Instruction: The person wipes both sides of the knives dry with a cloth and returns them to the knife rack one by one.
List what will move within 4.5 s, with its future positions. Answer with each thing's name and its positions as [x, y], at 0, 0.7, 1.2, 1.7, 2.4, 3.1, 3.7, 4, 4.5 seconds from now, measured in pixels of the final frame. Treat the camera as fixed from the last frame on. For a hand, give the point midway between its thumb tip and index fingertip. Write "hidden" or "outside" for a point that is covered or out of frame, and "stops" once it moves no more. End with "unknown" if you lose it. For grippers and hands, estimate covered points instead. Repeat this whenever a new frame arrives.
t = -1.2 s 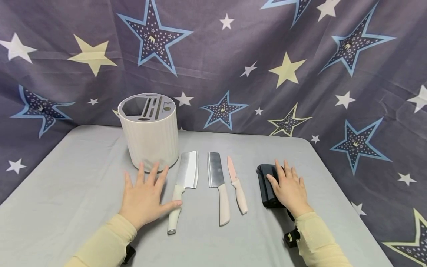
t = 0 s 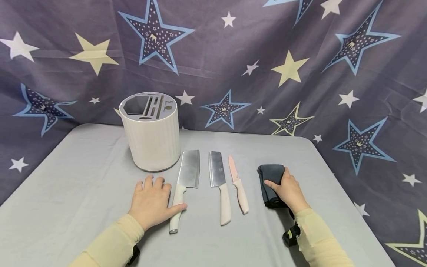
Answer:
folded dark gray cloth: [273, 185] [274, 185] [273, 184] [274, 184] [272, 183] [270, 181] [261, 179] [257, 179] [253, 178]

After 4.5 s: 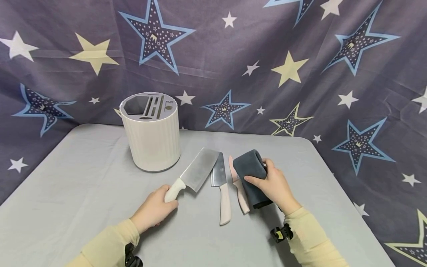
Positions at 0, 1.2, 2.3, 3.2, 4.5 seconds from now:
wide steel cleaver with white handle: [189, 180] [204, 183] [207, 182] stops
folded dark gray cloth: [254, 178] [227, 176] [219, 182] [218, 185] [222, 180]
left hand: [171, 196] [183, 199] [186, 200] stops
right hand: [246, 167] [225, 176] [216, 181] [216, 182] [221, 178]

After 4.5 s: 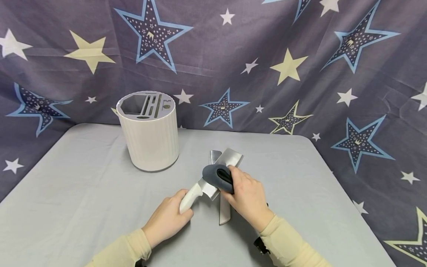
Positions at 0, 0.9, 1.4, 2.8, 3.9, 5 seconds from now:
folded dark gray cloth: [221, 179] [223, 177] [225, 175] [230, 171] [236, 165] [243, 160]
right hand: [220, 177] [222, 175] [224, 173] [230, 168] [235, 164] [242, 159]

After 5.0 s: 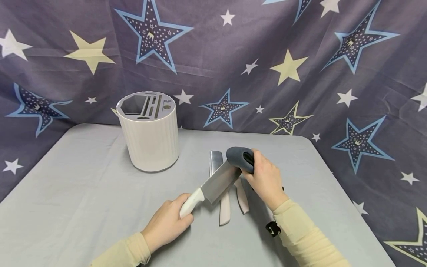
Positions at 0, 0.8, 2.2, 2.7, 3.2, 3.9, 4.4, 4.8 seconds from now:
folded dark gray cloth: [243, 161] [245, 159] [239, 163] [237, 165] [235, 166] [232, 168] [230, 170] [228, 171]
right hand: [242, 160] [244, 158] [237, 164] [235, 165] [233, 167] [231, 168] [228, 169] [227, 170]

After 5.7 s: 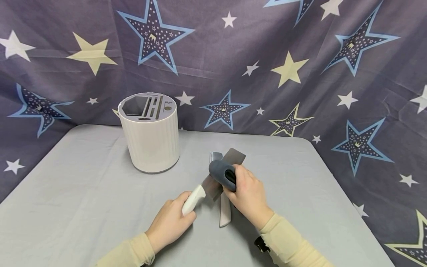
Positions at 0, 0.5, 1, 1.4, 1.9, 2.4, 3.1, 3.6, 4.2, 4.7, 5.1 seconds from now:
folded dark gray cloth: [224, 176] [221, 178] [218, 180] [216, 181] [214, 182] [215, 182] [217, 182] [219, 180] [222, 178] [225, 177] [227, 174]
right hand: [224, 175] [221, 177] [217, 180] [215, 182] [214, 183] [214, 182] [216, 182] [218, 180] [222, 177] [225, 176] [227, 174]

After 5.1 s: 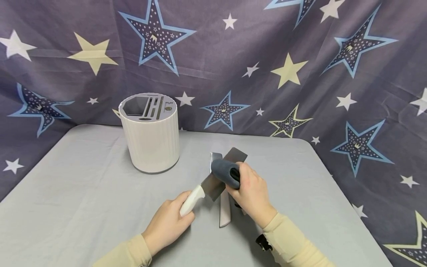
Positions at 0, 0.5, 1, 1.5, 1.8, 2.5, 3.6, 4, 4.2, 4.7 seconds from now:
folded dark gray cloth: [228, 174] [231, 171] [235, 168] [240, 166] [242, 164] [254, 163] [258, 174] [255, 174] stops
right hand: [227, 174] [231, 171] [234, 169] [239, 167] [240, 165] [250, 159] [252, 162] [252, 159] [254, 158] [255, 156]

